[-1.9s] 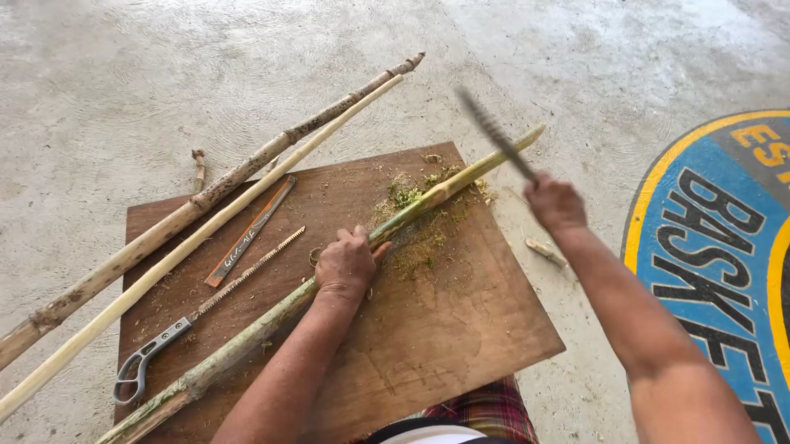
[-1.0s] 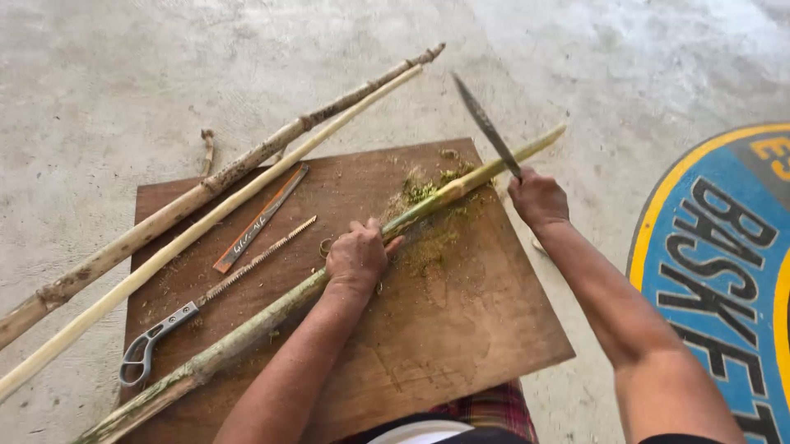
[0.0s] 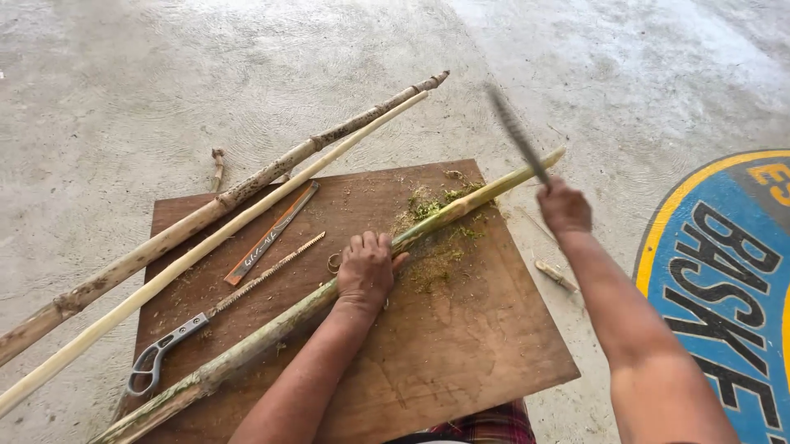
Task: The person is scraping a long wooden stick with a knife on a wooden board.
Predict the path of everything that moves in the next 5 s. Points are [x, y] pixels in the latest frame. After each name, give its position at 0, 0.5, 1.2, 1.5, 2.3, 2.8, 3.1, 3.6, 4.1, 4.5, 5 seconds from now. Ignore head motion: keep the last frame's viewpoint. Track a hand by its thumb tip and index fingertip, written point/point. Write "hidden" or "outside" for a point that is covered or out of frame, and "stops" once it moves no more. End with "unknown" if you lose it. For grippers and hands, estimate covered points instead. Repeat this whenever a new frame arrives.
large knife with holes in the blade: [527, 152] [445, 199] [488, 187] [468, 209] [504, 188] [451, 214] [506, 235] [492, 233] [469, 220] [482, 187] [467, 195]
right hand: [542, 182]/[545, 187] [479, 226]/[484, 221] [518, 217]/[524, 232] [501, 239]/[508, 244] [526, 222]/[529, 231] [481, 259]/[494, 256] [518, 303]/[540, 282] [515, 285]/[529, 263] [496, 251]/[519, 252] [504, 215]/[522, 225] [490, 222]/[516, 231]

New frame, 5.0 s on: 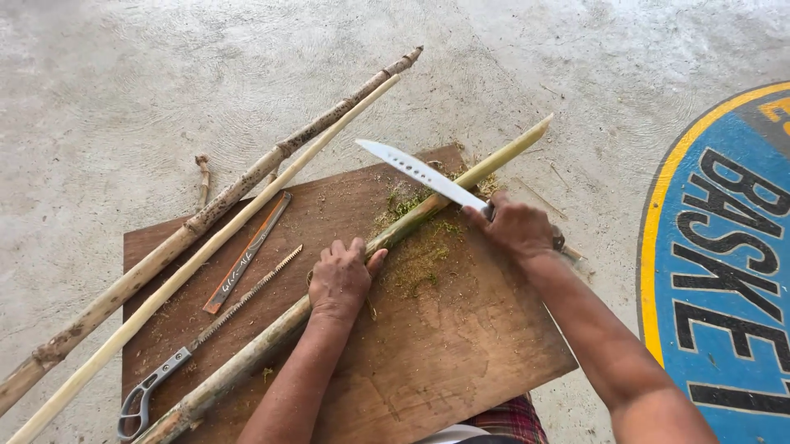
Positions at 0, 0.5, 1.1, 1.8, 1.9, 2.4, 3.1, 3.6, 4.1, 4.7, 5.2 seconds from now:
large knife with holes in the blade: [444, 186] [443, 183] [453, 175] [431, 196] [433, 200] [501, 153] [497, 152] [510, 144] [479, 169] [507, 164] [517, 157]
green partly scraped stick: [330, 287] [331, 289] [336, 286] [338, 302] [331, 313] [338, 319] [335, 313] [334, 319] [334, 321] [343, 328] [342, 325]
left hand: [386, 253]/[354, 254] [387, 254]/[354, 255] [390, 258]/[357, 255] [384, 277]/[357, 272] [379, 291]/[352, 278] [364, 314]/[345, 287] [363, 310]/[343, 285] [364, 313]/[345, 286] [363, 317]/[347, 287] [368, 323]/[355, 290] [363, 325]/[354, 290]
right hand: [470, 213]/[500, 218] [464, 209]/[489, 207] [473, 203]/[500, 214] [459, 222]/[484, 227] [463, 225]/[490, 227] [519, 188]/[535, 203] [514, 191]/[528, 204] [520, 176]/[532, 195] [503, 199]/[518, 212] [524, 181]/[538, 198] [525, 175]/[535, 194]

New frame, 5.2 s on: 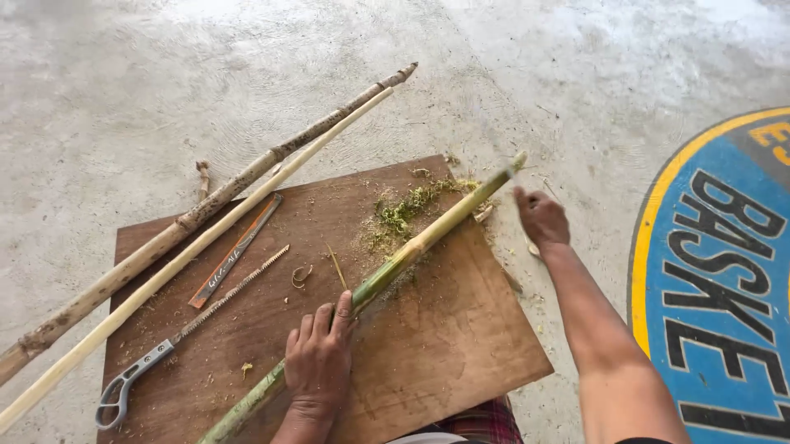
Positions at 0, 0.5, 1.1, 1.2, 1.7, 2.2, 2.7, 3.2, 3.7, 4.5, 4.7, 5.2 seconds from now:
large knife with holes in the blade: [509, 170] [460, 181] [505, 179] [503, 178] [501, 167] [490, 168] [434, 207] [482, 164] [494, 171] [461, 150] [467, 164] [409, 232]
green partly scraped stick: [332, 326] [326, 324] [330, 326] [331, 327] [339, 316] [339, 324] [339, 332] [336, 330] [334, 340] [320, 333] [315, 336] [321, 342]
left hand: [354, 326]/[346, 291] [351, 324]/[340, 292] [352, 326]/[343, 292] [351, 327]/[345, 294] [353, 330]/[351, 291] [357, 330]/[339, 315] [360, 338]/[343, 317] [361, 331]/[342, 317] [349, 349]/[336, 329] [334, 345]/[318, 309] [333, 343]/[319, 309] [322, 360]/[337, 305]
right hand: [516, 187]/[526, 206] [495, 204]/[503, 219] [524, 208]/[532, 231] [514, 209]/[523, 232] [516, 207]/[520, 229] [511, 209]/[524, 227] [481, 223]/[499, 235] [501, 198]/[513, 206] [512, 195]/[522, 213] [487, 182]/[509, 194] [491, 191]/[515, 203] [456, 250]/[476, 246]

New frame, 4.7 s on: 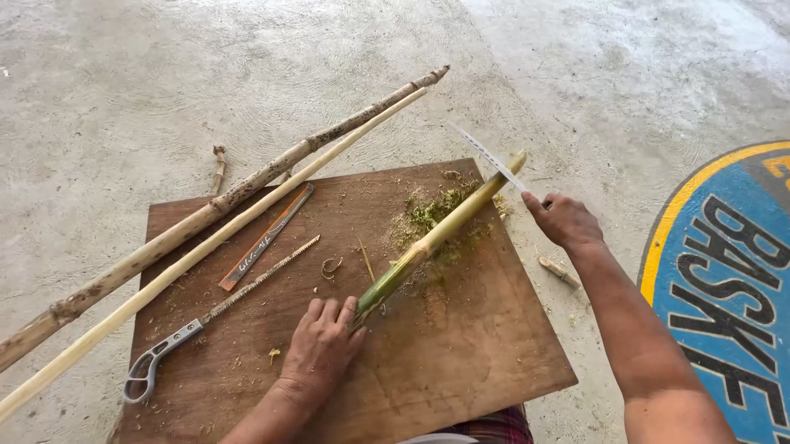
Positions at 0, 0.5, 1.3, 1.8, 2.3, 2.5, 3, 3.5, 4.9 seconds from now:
large knife with holes in the blade: [500, 166] [440, 229] [450, 213] [530, 161] [495, 178] [432, 232] [505, 172] [488, 186] [485, 187]
left hand: [362, 331]/[349, 297] [351, 347]/[370, 294] [357, 348]/[374, 297] [352, 347]/[373, 299] [369, 350]/[382, 297] [353, 348]/[378, 298] [354, 352]/[374, 302] [349, 356]/[370, 304] [356, 347]/[369, 295]
right hand: [523, 195]/[543, 209] [487, 250]/[504, 248] [500, 225]/[509, 222] [544, 190]/[557, 211] [520, 208]/[536, 224] [481, 260]/[501, 256] [528, 202]/[541, 219] [514, 215]/[529, 221] [512, 217]/[525, 231]

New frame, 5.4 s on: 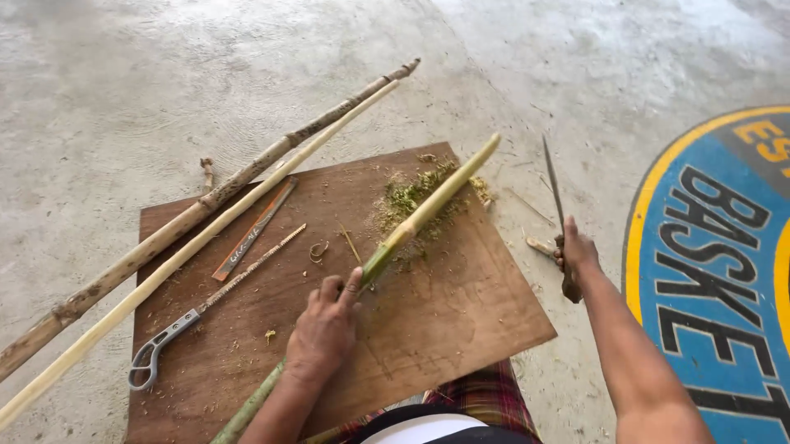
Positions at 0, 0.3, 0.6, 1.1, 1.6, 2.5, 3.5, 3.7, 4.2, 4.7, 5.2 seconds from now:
large knife with holes in the blade: [558, 203] [512, 215] [445, 236] [450, 208] [475, 168] [427, 238] [488, 318] [462, 316] [481, 220] [523, 223] [452, 190]
green partly scraped stick: [337, 308] [335, 301] [337, 301] [337, 297] [337, 295] [330, 300] [329, 301] [330, 304] [319, 303] [325, 304] [338, 309]
left hand: [356, 309]/[356, 271] [353, 304]/[351, 267] [355, 300]/[352, 265] [355, 302]/[353, 265] [355, 299]/[351, 261] [351, 294]/[345, 263] [347, 294]/[341, 266] [348, 294]/[343, 266] [351, 289]/[336, 256] [348, 288]/[338, 259] [365, 306]/[359, 269]
right hand: [569, 216]/[556, 242] [540, 257]/[553, 262] [478, 264]/[498, 262] [492, 230]/[510, 235] [494, 206]/[510, 206] [461, 265]/[484, 259] [528, 345]/[543, 301] [497, 336]/[505, 293] [500, 248]/[523, 256] [526, 262]/[543, 250] [471, 254]/[482, 220]

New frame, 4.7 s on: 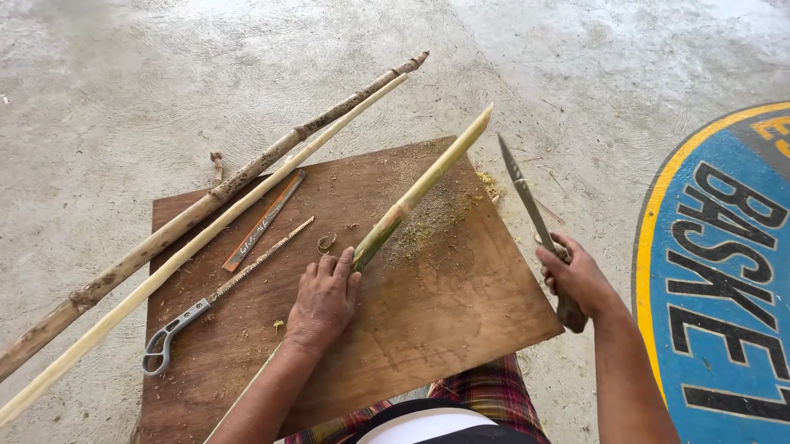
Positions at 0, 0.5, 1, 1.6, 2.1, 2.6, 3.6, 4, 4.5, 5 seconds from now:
large knife with holes in the blade: [533, 212] [462, 178] [417, 147] [437, 149] [421, 163] [420, 152] [457, 154] [457, 147] [455, 150] [536, 183]
green partly scraped stick: [334, 291] [347, 296] [365, 299] [355, 324] [334, 336] [320, 323] [311, 287] [317, 293] [335, 280] [347, 299]
left hand: [358, 276]/[348, 247] [374, 294]/[368, 256] [375, 302]/[384, 264] [352, 374]/[337, 318] outside/[177, 424] outside/[179, 425] [210, 373]/[186, 347] [280, 323]/[250, 296] [429, 250]/[441, 214] [444, 257]/[435, 224]
right hand: [536, 251]/[553, 240] [481, 243]/[492, 209] [423, 198]/[448, 178] [450, 213]/[466, 193] [441, 213]/[455, 196] [441, 204]/[458, 194] [457, 185]/[475, 170] [458, 187]/[475, 170] [459, 189]/[475, 175] [544, 220]/[567, 217]

